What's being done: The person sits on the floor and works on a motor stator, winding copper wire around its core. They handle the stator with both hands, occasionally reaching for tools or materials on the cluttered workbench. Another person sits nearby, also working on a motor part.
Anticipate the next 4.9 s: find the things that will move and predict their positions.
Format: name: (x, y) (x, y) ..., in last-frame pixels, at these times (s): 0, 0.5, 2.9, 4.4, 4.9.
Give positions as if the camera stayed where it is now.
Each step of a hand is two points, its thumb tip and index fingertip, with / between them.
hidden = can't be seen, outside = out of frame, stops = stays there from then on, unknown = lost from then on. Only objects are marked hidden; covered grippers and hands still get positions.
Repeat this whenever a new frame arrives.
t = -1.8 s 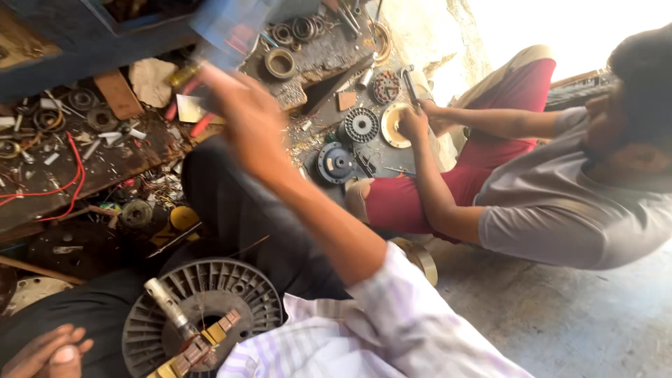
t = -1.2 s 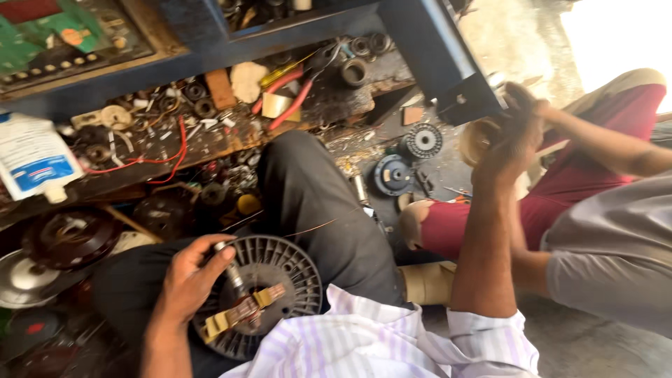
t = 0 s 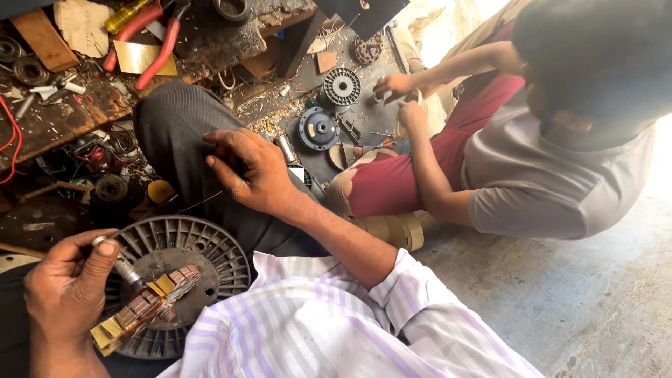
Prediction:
motor stator with steel shaft: (147, 305) (152, 308) (181, 335) (151, 333) (148, 335)
left hand: (112, 246)/(110, 238) (119, 246)/(115, 240) (114, 249)/(119, 245) (100, 237)/(103, 236) (99, 238)/(105, 242)

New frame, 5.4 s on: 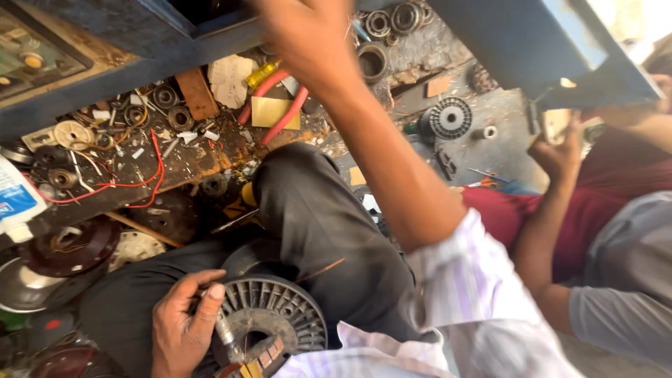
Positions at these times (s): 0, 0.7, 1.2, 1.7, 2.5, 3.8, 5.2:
motor stator with steel shaft: (250, 363) (247, 365) (251, 352) (250, 343) (246, 349) (267, 350) (259, 313)
blue metal cabinet door: (548, 53) (548, 53) (548, 53) (548, 53) outside outside outside
left hand: (220, 286)/(217, 271) (220, 298)/(220, 285) (221, 294)/(222, 283) (226, 281)/(223, 270) (223, 285)/(219, 274) (235, 299)/(237, 285) (257, 331)/(249, 323)
right hand: outside/(269, 11) (561, 168)/(548, 152) (559, 161)/(551, 143) (628, 115)/(613, 96) (265, 86)/outside (256, 65)/outside outside

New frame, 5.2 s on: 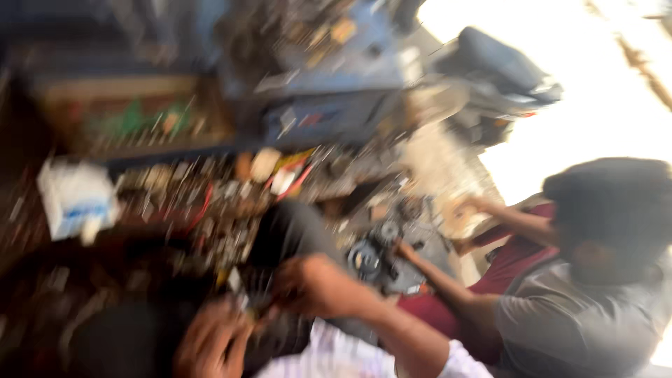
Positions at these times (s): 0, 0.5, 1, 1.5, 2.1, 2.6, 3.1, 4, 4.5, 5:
motor stator with steel shaft: (250, 313) (238, 316) (237, 333) (238, 321) (229, 320) (232, 326) (242, 326) (235, 326) (237, 336) (232, 325)
thin copper wire: hidden (257, 280) (287, 302) (292, 303) (298, 305) (300, 299) (263, 272) (303, 316) (275, 336) (289, 279)
left hand: (243, 330)/(239, 321) (255, 314)/(248, 314) (249, 342)/(250, 325) (243, 330)/(240, 321) (244, 337)/(246, 326) (251, 329)/(248, 315) (250, 305)/(240, 306) (248, 341)/(244, 329) (229, 309)/(229, 299) (247, 335)/(240, 316)
right hand: (274, 314)/(272, 300) (249, 266)/(252, 259) (288, 290)/(286, 285) (307, 330)/(287, 333) (303, 313)/(291, 309) (308, 295)/(315, 283) (255, 250)/(261, 245) (322, 321)/(304, 315) (280, 333)/(273, 334) (294, 265)/(296, 257)

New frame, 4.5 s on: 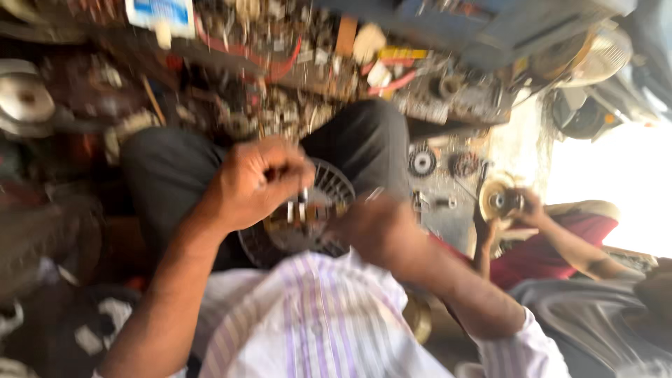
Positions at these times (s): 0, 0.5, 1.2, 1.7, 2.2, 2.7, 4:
motor stator with steel shaft: (303, 213) (311, 203) (309, 215) (311, 206) (310, 210) (312, 207) (315, 204)
thin copper wire: (322, 226) (364, 179) (325, 158) (325, 180) (342, 196) (354, 211) (332, 183)
left hand: (304, 183)/(307, 172) (322, 219)/(323, 198) (330, 176)/(316, 167) (320, 213)/(325, 200) (312, 235)/(318, 220) (320, 233)/(322, 218) (331, 230)/(335, 218)
right hand: (341, 229)/(334, 227) (396, 170)/(405, 163) (334, 146)/(333, 137) (331, 164)/(331, 156) (347, 198)/(348, 188) (377, 209)/(377, 207) (336, 174)/(335, 164)

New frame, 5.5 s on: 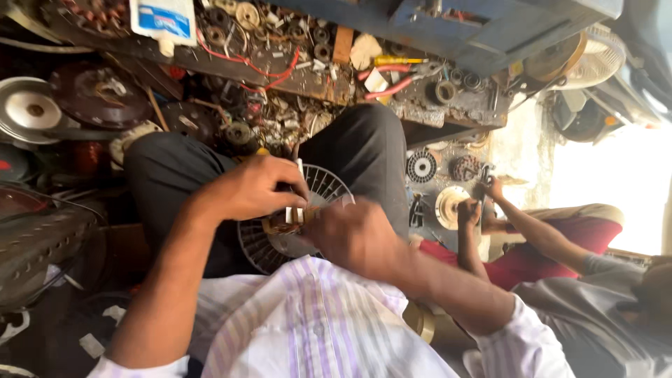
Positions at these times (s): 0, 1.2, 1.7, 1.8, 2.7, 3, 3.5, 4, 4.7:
thin copper wire: (308, 223) (319, 188) (350, 216) (339, 213) (320, 183) (316, 199) (310, 226) (317, 182) (303, 206)
left hand: (298, 196)/(300, 190) (319, 213)/(315, 205) (310, 243)/(313, 235) (310, 242)/(309, 234) (324, 197)/(313, 186) (308, 222)/(311, 215) (291, 185)/(293, 178) (322, 182)/(315, 175) (295, 188)/(293, 180)
right hand: (311, 241)/(313, 234) (322, 168)/(324, 164) (370, 224)/(369, 215) (352, 211)/(359, 202) (326, 171)/(327, 164) (374, 272)/(353, 254) (323, 253)/(323, 253) (330, 176)/(324, 170) (320, 232)/(315, 227)

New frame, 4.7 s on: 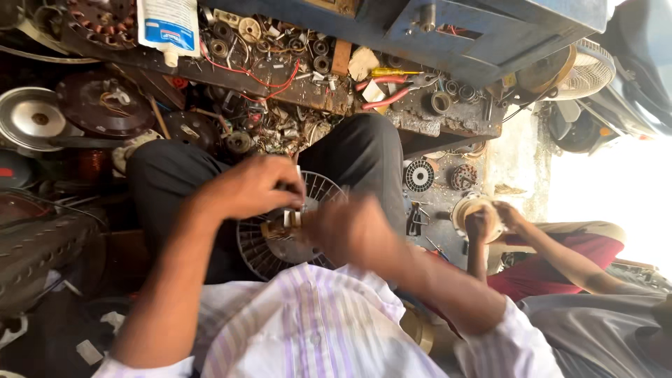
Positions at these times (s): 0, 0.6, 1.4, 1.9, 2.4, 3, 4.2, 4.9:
thin copper wire: (306, 213) (306, 215) (348, 232) (315, 250) (311, 212) (306, 220) (305, 220) (368, 251)
left hand: (299, 196)/(297, 188) (304, 200)/(300, 190) (314, 242)/(321, 228) (306, 198)/(311, 192) (308, 198)/(304, 189) (306, 203)/(304, 195) (306, 206)/(305, 197) (315, 247)/(329, 235)
right hand: (321, 239)/(317, 234) (317, 221)/(337, 220) (366, 248)/(356, 247) (335, 271)/(333, 265) (327, 218)/(333, 217) (324, 225)/(316, 219) (319, 226)/(321, 218) (417, 261)/(422, 245)

